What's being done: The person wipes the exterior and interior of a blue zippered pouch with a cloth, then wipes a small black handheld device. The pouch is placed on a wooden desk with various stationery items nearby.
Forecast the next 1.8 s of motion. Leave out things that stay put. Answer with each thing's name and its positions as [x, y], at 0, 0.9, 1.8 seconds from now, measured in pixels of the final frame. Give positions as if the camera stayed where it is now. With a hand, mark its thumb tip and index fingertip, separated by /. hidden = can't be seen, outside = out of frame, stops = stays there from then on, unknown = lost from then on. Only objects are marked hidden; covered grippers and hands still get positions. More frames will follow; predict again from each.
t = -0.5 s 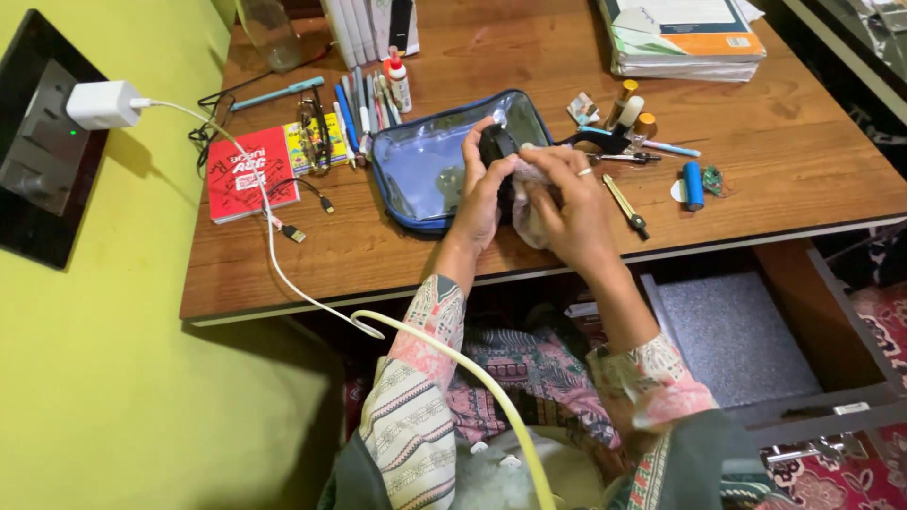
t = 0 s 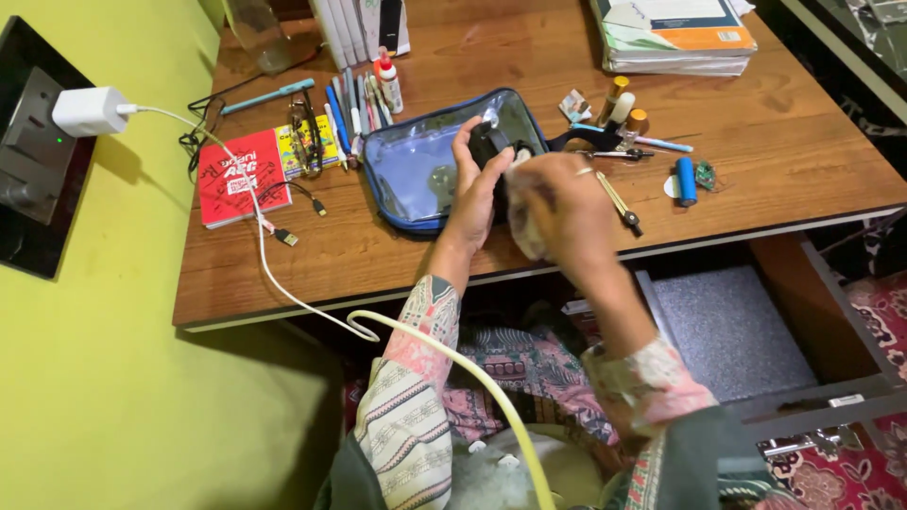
small black handheld device: [490, 156] [505, 165] [507, 164]
pale pinkish wiping cloth: [523, 217] [545, 269] [554, 222]
left hand: [510, 155]/[483, 119] [511, 150]/[483, 117] [534, 178]/[496, 121]
right hand: [526, 193]/[527, 173] [553, 223]/[546, 206] [537, 154]/[554, 144]

